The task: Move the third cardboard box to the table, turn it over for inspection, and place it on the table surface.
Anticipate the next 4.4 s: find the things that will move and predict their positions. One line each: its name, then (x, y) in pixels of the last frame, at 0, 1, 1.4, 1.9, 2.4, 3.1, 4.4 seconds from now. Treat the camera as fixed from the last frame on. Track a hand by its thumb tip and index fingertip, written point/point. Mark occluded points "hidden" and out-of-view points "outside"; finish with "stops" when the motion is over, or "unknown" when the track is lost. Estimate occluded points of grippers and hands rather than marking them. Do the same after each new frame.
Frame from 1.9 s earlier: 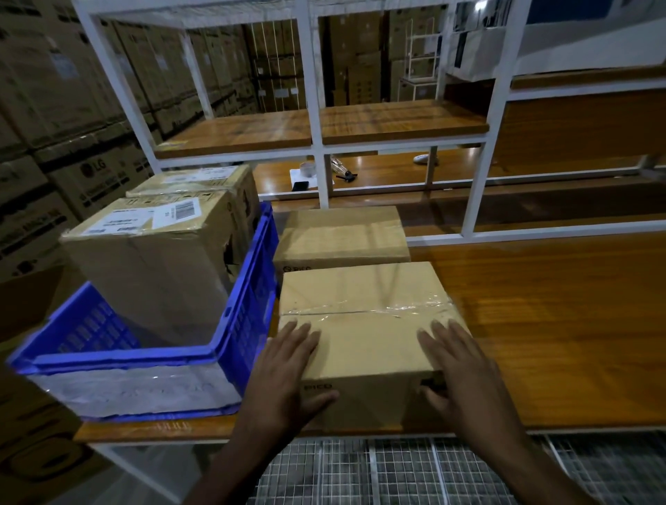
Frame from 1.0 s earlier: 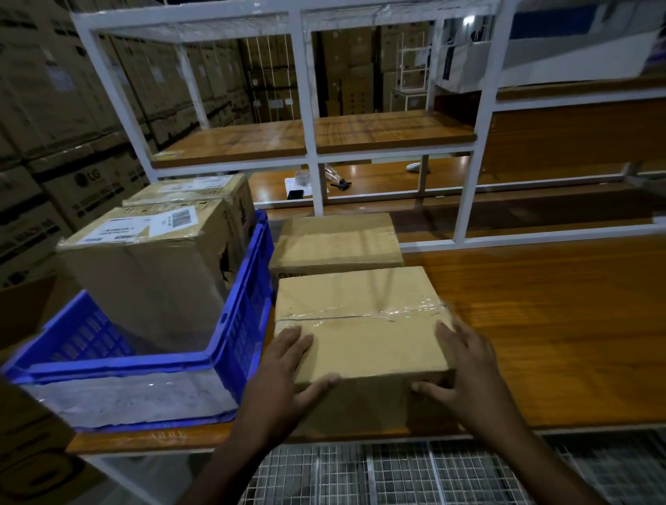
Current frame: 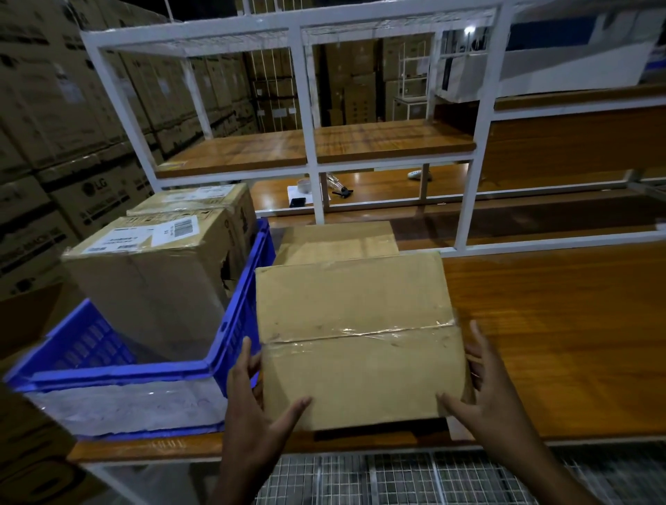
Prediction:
taped brown PICO cardboard box: (359, 342) (366, 341) (367, 336) (371, 340) (382, 317) (363, 320) (367, 326)
left hand: (313, 403)/(249, 337) (330, 363)/(274, 292) (330, 362)/(308, 315) (316, 359)/(285, 317) (313, 354)/(279, 352) (323, 319)/(261, 266) (266, 281)/(284, 272)
right hand: (433, 400)/(471, 321) (420, 355)/(467, 283) (416, 355)/(421, 304) (429, 379)/(464, 342) (451, 313)/(464, 264) (365, 319)/(363, 268) (426, 265)/(441, 261)

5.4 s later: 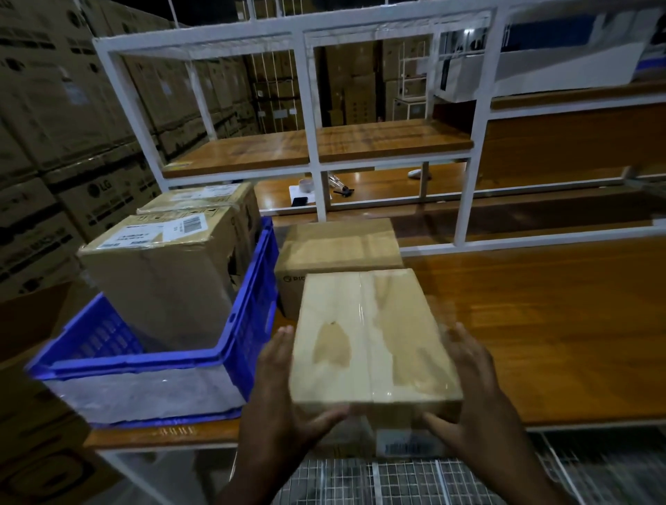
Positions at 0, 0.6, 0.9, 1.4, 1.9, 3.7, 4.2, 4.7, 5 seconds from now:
taped brown PICO cardboard box: (373, 364) (367, 360) (371, 362) (371, 310) (366, 320) (350, 316) (409, 318) (406, 251) (368, 228)
left hand: (350, 415)/(295, 328) (329, 366)/(329, 350) (317, 333)/(305, 324) (327, 347)/(289, 304) (330, 351)/(264, 287) (215, 319)/(234, 307) (298, 293)/(307, 290) (313, 238)/(320, 241) (260, 195)/(302, 201)
right hand: (414, 422)/(440, 326) (405, 382)/(404, 354) (408, 340)/(411, 330) (421, 347)/(452, 279) (405, 346)/(464, 266) (445, 312)/(449, 307) unknown

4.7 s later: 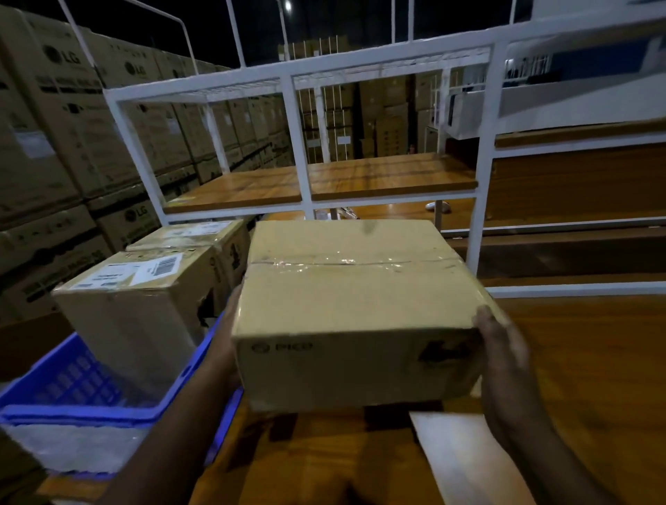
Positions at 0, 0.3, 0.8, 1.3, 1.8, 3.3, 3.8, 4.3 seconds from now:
taped brown PICO cardboard box: (360, 318) (328, 281) (306, 266) (300, 258) (305, 256) (300, 257) (299, 264) (303, 278)
left hand: (264, 293)/(273, 296) (217, 244)/(266, 249) (212, 241)/(239, 248) (232, 262)/(238, 272) (249, 288)/(243, 281) (264, 288)/(253, 248) (274, 293)/(260, 257) (222, 427)/(193, 386)
right hand: (484, 307)/(474, 292) (431, 258)/(419, 247) (367, 278)/(386, 250) (359, 303)/(363, 288) (373, 316)/(369, 302) (371, 289)/(363, 239) (341, 301)/(343, 255) (250, 425)/(243, 365)

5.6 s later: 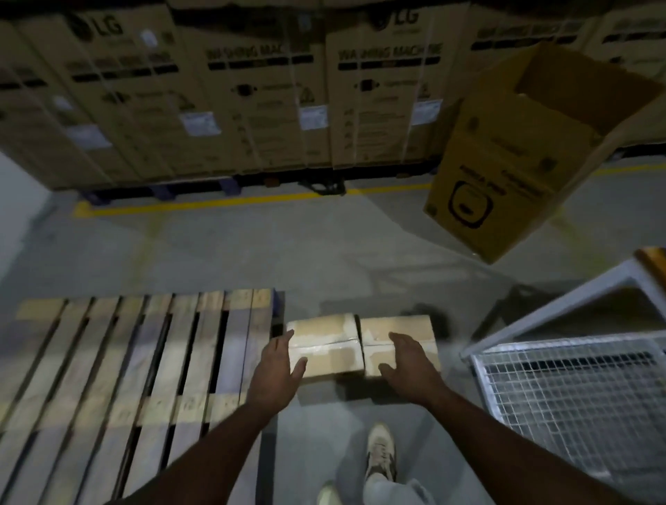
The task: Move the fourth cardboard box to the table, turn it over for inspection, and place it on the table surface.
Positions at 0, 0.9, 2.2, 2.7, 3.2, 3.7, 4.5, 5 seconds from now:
PICO cardboard box with pale peeled flaps: (325, 347) (322, 343) (367, 275) (608, 436) hidden hidden hidden hidden
left hand: (306, 356)/(293, 331) (302, 359)/(288, 353) (304, 261)/(295, 258) (473, 296)/(458, 284) outside outside outside unknown
right hand: (382, 360)/(394, 329) (345, 354)/(356, 345) (423, 282)/(447, 262) outside unknown

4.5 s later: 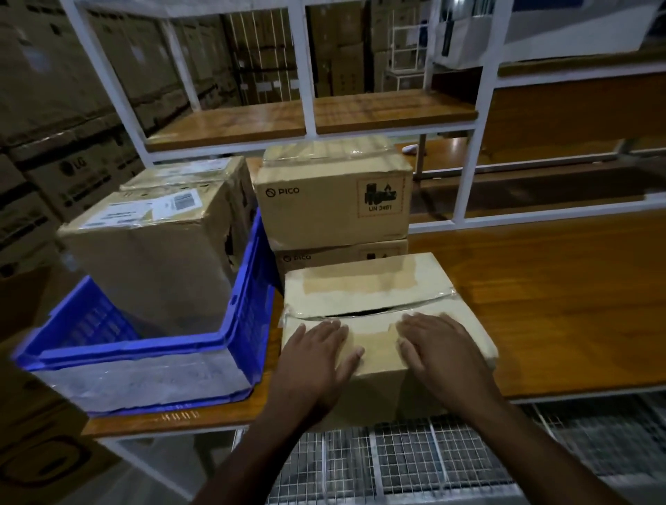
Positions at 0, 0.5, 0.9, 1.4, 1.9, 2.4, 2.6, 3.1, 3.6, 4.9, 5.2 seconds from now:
PICO cardboard box with pale peeled flaps: (377, 338) (382, 335) (381, 334) (385, 326) (380, 303) (382, 299) (383, 300) (381, 299) (380, 296) (394, 322) (386, 323)
left hand: (358, 346)/(346, 318) (368, 318)/(347, 301) (348, 306)/(334, 282) (321, 305)/(288, 285) (333, 345)/(280, 298) (388, 295)/(361, 261) (384, 299)/(363, 276) (381, 280)/(361, 258) (368, 271)/(357, 246) (341, 340)/(267, 295) (345, 360)/(293, 310)
right hand: (399, 337)/(394, 320) (375, 325)/(378, 292) (388, 302)/(393, 275) (434, 295)/(447, 275) (440, 321)/(483, 254) (391, 301)/(394, 261) (386, 302)/(390, 267) (390, 270)/(389, 252) (379, 264)/(376, 240) (448, 338)/(508, 260) (448, 368)/(481, 291)

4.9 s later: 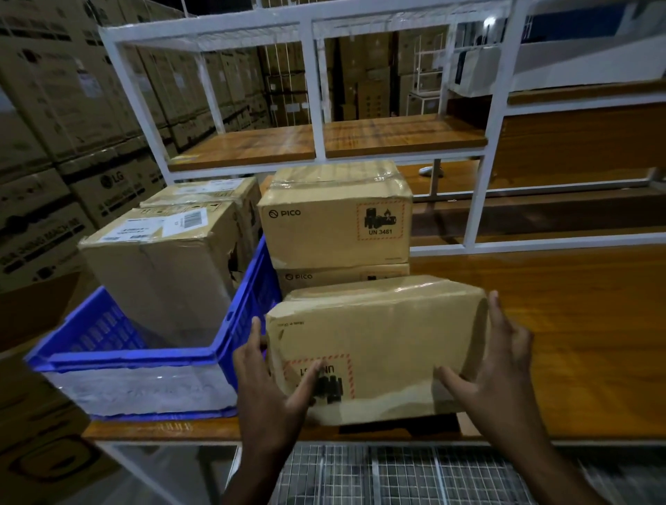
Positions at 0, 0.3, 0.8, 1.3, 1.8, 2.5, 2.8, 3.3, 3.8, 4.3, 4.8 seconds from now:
PICO cardboard box with pale peeled flaps: (377, 351) (373, 350) (375, 352) (375, 349) (376, 354) (376, 351) (378, 348) (374, 340) (372, 336) (376, 331) (377, 329)
left hand: (322, 365)/(254, 315) (329, 385)/(281, 331) (359, 391)/(337, 336) (359, 392)/(338, 337) (353, 344)/(344, 318) (331, 317)/(300, 291) (329, 325)/(300, 294) (317, 357)/(265, 323) (347, 343)/(302, 285) (359, 335)/(335, 307) (385, 332)/(360, 289)
right hand: (434, 371)/(496, 294) (437, 402)/(472, 323) (409, 416)/(420, 345) (402, 414)/(409, 342) (393, 322)/(403, 296) (412, 311)/(438, 285) (418, 320)/(451, 288) (436, 359)/(508, 295) (416, 351)/(452, 285) (403, 354)/(414, 304) (371, 335)/(381, 273)

